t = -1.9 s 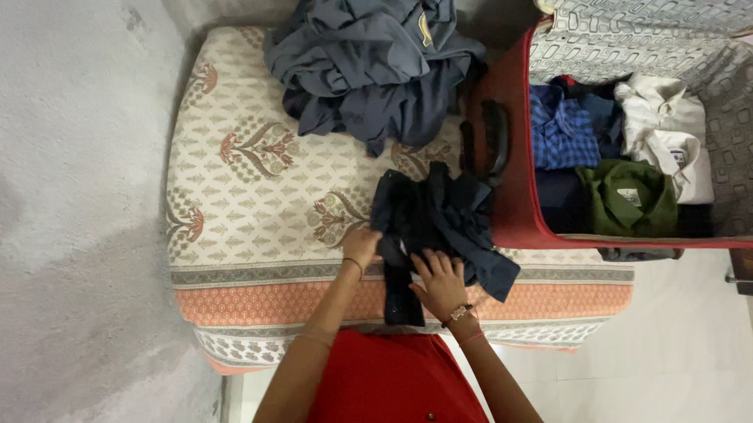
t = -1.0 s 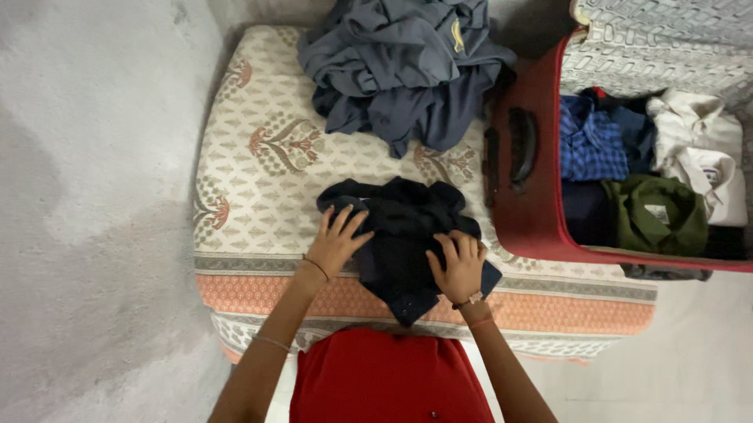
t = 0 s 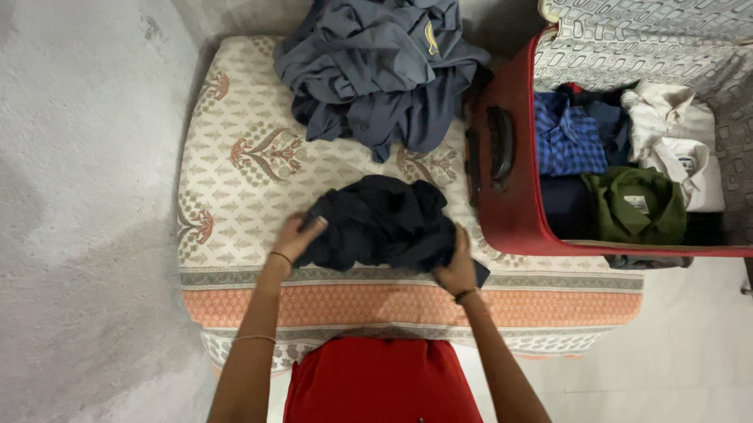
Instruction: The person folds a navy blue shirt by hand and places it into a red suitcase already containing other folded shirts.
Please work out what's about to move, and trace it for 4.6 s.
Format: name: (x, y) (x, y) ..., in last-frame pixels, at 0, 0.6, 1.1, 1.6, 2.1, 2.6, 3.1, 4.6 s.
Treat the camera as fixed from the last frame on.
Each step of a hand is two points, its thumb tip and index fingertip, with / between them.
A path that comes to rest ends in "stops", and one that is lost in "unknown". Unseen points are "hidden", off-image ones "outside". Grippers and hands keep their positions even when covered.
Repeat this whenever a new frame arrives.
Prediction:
navy blue shirt: (382, 226) (376, 219) (381, 222) (377, 225) (372, 234) (361, 228) (359, 239) (353, 223)
left hand: (322, 222)/(315, 221) (301, 221)/(278, 196) (322, 219)/(316, 211) (340, 225)/(336, 229) (291, 204)/(288, 207) (259, 192)/(243, 193) (303, 235)/(299, 208) (346, 188)/(344, 179)
right hand: (435, 262)/(457, 226) (485, 261)/(484, 222) (387, 247)/(389, 234) (374, 251)/(380, 232) (418, 222)/(419, 227) (463, 214)/(455, 199) (398, 265)/(399, 234) (369, 187)/(371, 182)

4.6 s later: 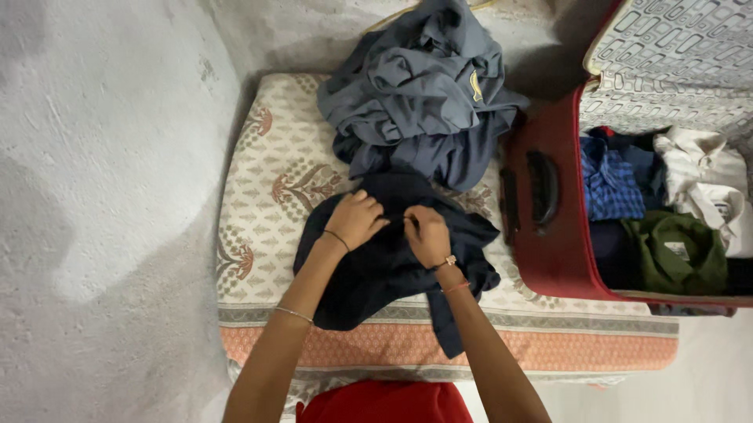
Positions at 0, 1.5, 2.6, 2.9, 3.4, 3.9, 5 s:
navy blue shirt: (388, 256) (379, 231) (391, 237) (390, 239) (395, 238) (395, 234) (399, 250)
left hand: (382, 221)/(380, 211) (256, 137)/(256, 131) (288, 296)/(287, 282) (305, 290)/(296, 286) (311, 262)/(308, 261) (312, 259)/(311, 261) (337, 287)/(333, 286)
right hand: (405, 221)/(407, 216) (446, 218)/(463, 210) (489, 283)/(487, 285) (492, 289)/(487, 281) (327, 201)/(322, 195) (307, 200)/(309, 194) (351, 283)/(351, 274)

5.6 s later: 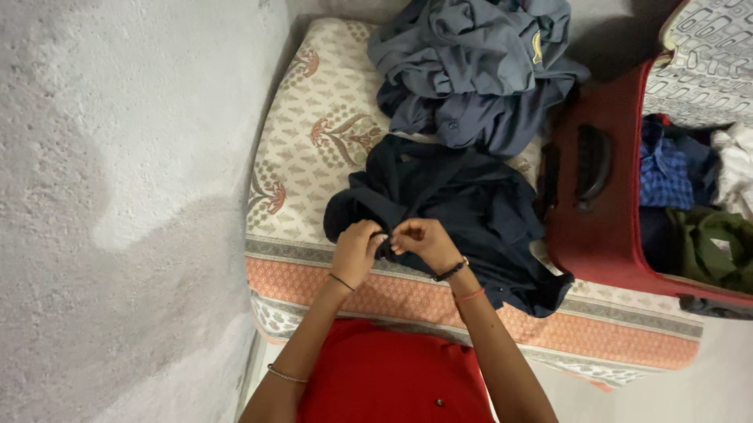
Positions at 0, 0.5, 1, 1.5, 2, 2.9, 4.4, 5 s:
navy blue shirt: (453, 214) (453, 211) (453, 210) (449, 210) (450, 209) (452, 209) (438, 214) (439, 215)
left hand: (384, 236)/(377, 232) (388, 229)/(372, 238) (390, 235)/(375, 240) (390, 234)/(378, 234) (388, 234)/(378, 230) (386, 235)/(374, 227) (364, 232)/(360, 237) (364, 226)/(367, 228)
right hand: (396, 237)/(393, 237) (389, 234)/(396, 231) (398, 232)/(400, 232) (399, 229)/(395, 230) (395, 233)/(398, 227) (394, 226)/(389, 226) (364, 227)/(366, 223) (373, 226)/(375, 222)

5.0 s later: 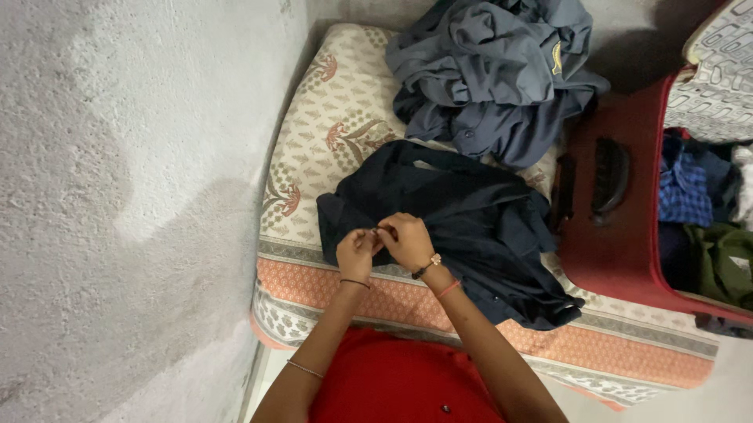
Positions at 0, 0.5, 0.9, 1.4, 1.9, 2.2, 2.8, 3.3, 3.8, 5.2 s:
left hand: (371, 231)/(375, 234) (377, 230)/(377, 241) (374, 229)/(373, 238) (348, 216)/(350, 226) (382, 239)/(385, 235) (388, 236)/(389, 238) (394, 230)/(398, 233) (392, 229)/(394, 229) (396, 231)/(397, 231) (398, 229)/(391, 241)
right hand: (381, 232)/(383, 228) (380, 232)/(384, 227) (383, 225)/(381, 226) (414, 228)/(402, 218) (396, 233)/(391, 226) (396, 230)/(396, 225) (407, 228)/(406, 223) (401, 230)/(403, 223) (408, 228)/(410, 221) (407, 232)/(409, 228)

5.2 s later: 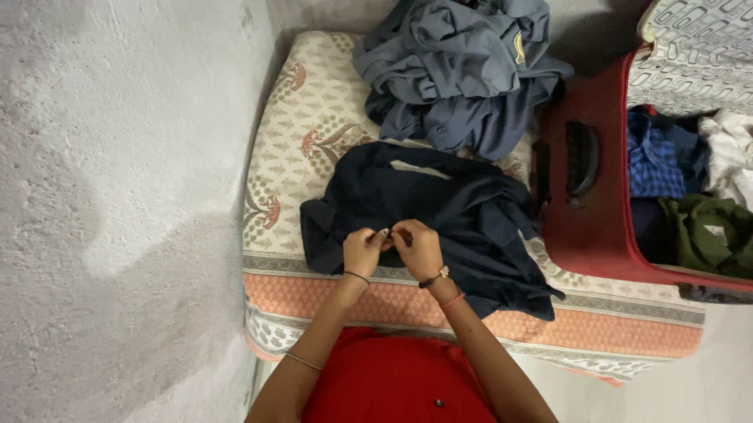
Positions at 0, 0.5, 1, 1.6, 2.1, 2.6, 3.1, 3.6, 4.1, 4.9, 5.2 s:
left hand: (386, 231)/(380, 243) (386, 234)/(382, 242) (353, 222)/(350, 232) (386, 255)/(387, 251) (395, 241)/(399, 246) (402, 238)/(406, 241) (402, 240)/(403, 240) (401, 240)/(402, 242) (404, 234)/(399, 250) (407, 241)/(402, 251) (392, 230)/(394, 240)
right hand: (395, 234)/(396, 229) (396, 231)/(395, 231) (413, 233)/(404, 227) (399, 241)/(396, 234) (410, 229)/(411, 226) (416, 238)/(415, 230) (413, 241)/(413, 235) (414, 239)/(415, 235) (412, 240)/(414, 236) (414, 237)/(414, 236) (423, 249)/(432, 242)

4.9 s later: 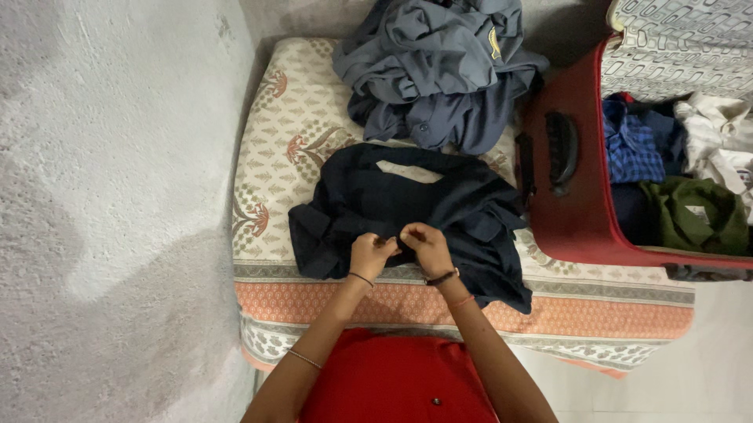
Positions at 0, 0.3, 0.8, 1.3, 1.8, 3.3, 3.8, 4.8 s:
left hand: (396, 239)/(391, 249) (380, 229)/(382, 239) (378, 234)/(381, 236) (410, 242)/(410, 243) (409, 243)/(408, 246) (421, 237)/(423, 238) (422, 238)/(422, 239) (423, 232)/(421, 251)
right hand: (402, 235)/(401, 234) (410, 246)/(418, 238) (439, 242)/(441, 240) (433, 245)/(434, 242) (430, 238)/(429, 235) (434, 233)/(434, 231) (434, 236)/(435, 230) (431, 240)/(434, 236)

